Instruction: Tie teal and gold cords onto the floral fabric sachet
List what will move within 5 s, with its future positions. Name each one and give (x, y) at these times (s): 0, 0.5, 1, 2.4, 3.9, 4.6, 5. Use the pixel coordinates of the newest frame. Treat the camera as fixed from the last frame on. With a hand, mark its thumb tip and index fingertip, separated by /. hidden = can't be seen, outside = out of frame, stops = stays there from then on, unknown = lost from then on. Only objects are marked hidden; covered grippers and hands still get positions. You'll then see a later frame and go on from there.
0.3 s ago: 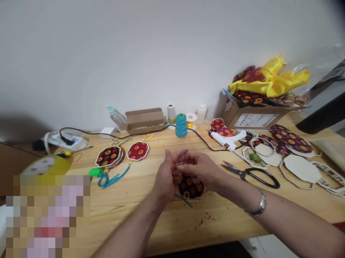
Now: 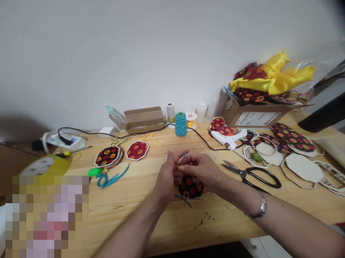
short teal cord: (177, 193) (179, 194) (179, 194) (173, 188) (179, 188) stops
left hand: (172, 149)/(189, 151) (182, 155)/(189, 155) (189, 158)/(191, 162) (178, 152)/(179, 153) (179, 153)/(182, 156) (180, 153)/(181, 156) (182, 154)/(183, 160)
right hand: (178, 168)/(180, 168) (185, 158)/(186, 162) (187, 157)/(189, 161) (194, 153)/(194, 154) (185, 169)/(182, 171) (183, 169)/(181, 171) (187, 152)/(184, 153)

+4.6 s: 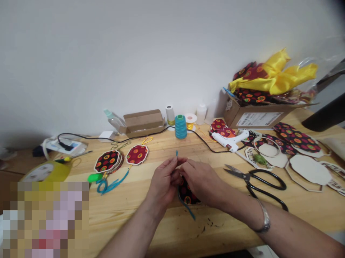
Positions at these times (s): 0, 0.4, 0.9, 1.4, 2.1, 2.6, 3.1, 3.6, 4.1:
short teal cord: (180, 194) (179, 193) (180, 196) (182, 196) (195, 157) (195, 162) (181, 162) (181, 176) (182, 191)
left hand: (180, 158)/(182, 160) (182, 159)/(183, 164) (187, 162)/(188, 171) (188, 163)/(193, 165) (184, 164)/(189, 166) (194, 168)/(202, 176) (191, 172)/(187, 174) (186, 162)/(186, 163) (187, 163)/(188, 165)
right hand: (184, 174)/(182, 175) (187, 157)/(184, 157) (185, 162)/(184, 162) (191, 153)/(193, 157) (211, 133)/(213, 140) (200, 142)/(203, 146) (183, 183)/(184, 191) (179, 211)/(179, 220) (179, 241)/(184, 247)

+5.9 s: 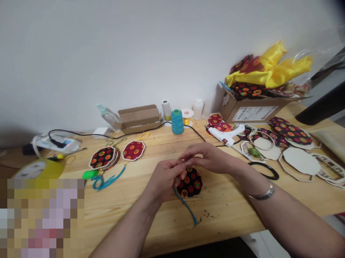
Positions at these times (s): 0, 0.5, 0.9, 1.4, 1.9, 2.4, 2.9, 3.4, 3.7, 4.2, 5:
black-handled scissors: (258, 169) (258, 169) (258, 169) (247, 175) (238, 177) (215, 165) (211, 167) (210, 167) (210, 166) (209, 167) (228, 179)
left hand: (190, 163)/(188, 172) (188, 162)/(191, 166) (186, 161)/(188, 164) (185, 160)/(187, 164) (185, 160)/(187, 163) (182, 156)/(184, 160) (179, 155)/(181, 157) (186, 160)/(188, 163) (185, 160)/(188, 163) (186, 159)/(188, 162) (174, 153)/(175, 155)
right hand: (187, 162)/(180, 161) (187, 157)/(187, 161) (207, 140)/(206, 140) (253, 180)/(247, 171) (242, 184)/(238, 174) (205, 166)/(210, 174) (201, 171)/(214, 178) (200, 172)/(213, 178) (202, 175)/(215, 178) (202, 174)/(216, 176) (232, 186)/(233, 180)

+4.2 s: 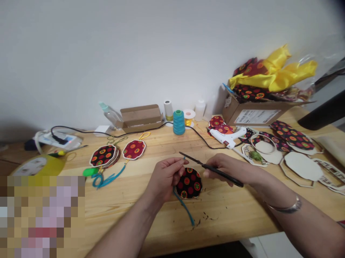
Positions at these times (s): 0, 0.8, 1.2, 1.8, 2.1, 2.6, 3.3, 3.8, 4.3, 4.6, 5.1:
black-handled scissors: (211, 168) (229, 182) (245, 176) (247, 173) stops
left hand: (187, 160)/(189, 163) (175, 153)/(176, 155) (178, 154)/(179, 157) (180, 155)/(182, 159) (180, 154)/(182, 158) (181, 155)/(183, 158) (179, 154)/(185, 156) (180, 154)/(183, 157) (182, 155)/(186, 159) (177, 152)/(178, 157) (176, 155)/(177, 166)
right hand: (203, 176)/(217, 178) (232, 189)/(234, 183) (251, 176)/(254, 177) (200, 149)/(198, 151) (199, 150)/(196, 152) (187, 159)/(186, 164) (184, 164)/(182, 168) (185, 162)/(183, 165) (187, 151)/(183, 148) (196, 147)/(193, 136) (197, 129)/(183, 137)

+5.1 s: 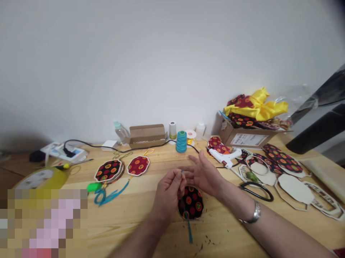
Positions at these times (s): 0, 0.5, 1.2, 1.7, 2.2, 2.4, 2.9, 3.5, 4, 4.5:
short teal cord: (186, 212) (182, 206) (182, 205) (185, 208) (189, 207) stops
left hand: (182, 171)/(183, 183) (178, 169)/(177, 178) (176, 168)/(174, 176) (182, 169)/(181, 177) (188, 173)/(189, 181) (188, 174)/(191, 182) (190, 176)/(195, 183) (192, 176)/(195, 183) (189, 174)/(191, 179) (190, 175)/(191, 182)
right hand: (200, 149)/(187, 155) (211, 110)/(193, 119) (326, 24)/(228, 49) (202, 159)/(197, 158) (191, 171)/(189, 170) (189, 175)/(186, 171) (191, 174)/(192, 178) (195, 161)/(190, 171) (192, 166)/(187, 177) (188, 175)/(184, 176)

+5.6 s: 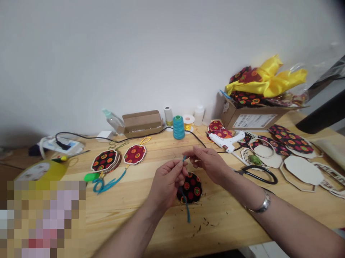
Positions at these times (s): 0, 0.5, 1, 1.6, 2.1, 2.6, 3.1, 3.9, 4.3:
short teal cord: (184, 195) (185, 195) (184, 196) (184, 196) (184, 196) (180, 194) (189, 156) (182, 182) (180, 173)
right hand: (190, 149)/(183, 156) (185, 158)/(184, 163) (188, 159)/(187, 161) (193, 151)/(194, 159) (184, 163)/(182, 163) (188, 154)/(189, 156) (201, 143)/(202, 148) (188, 187)/(185, 193) (189, 203)/(181, 210)

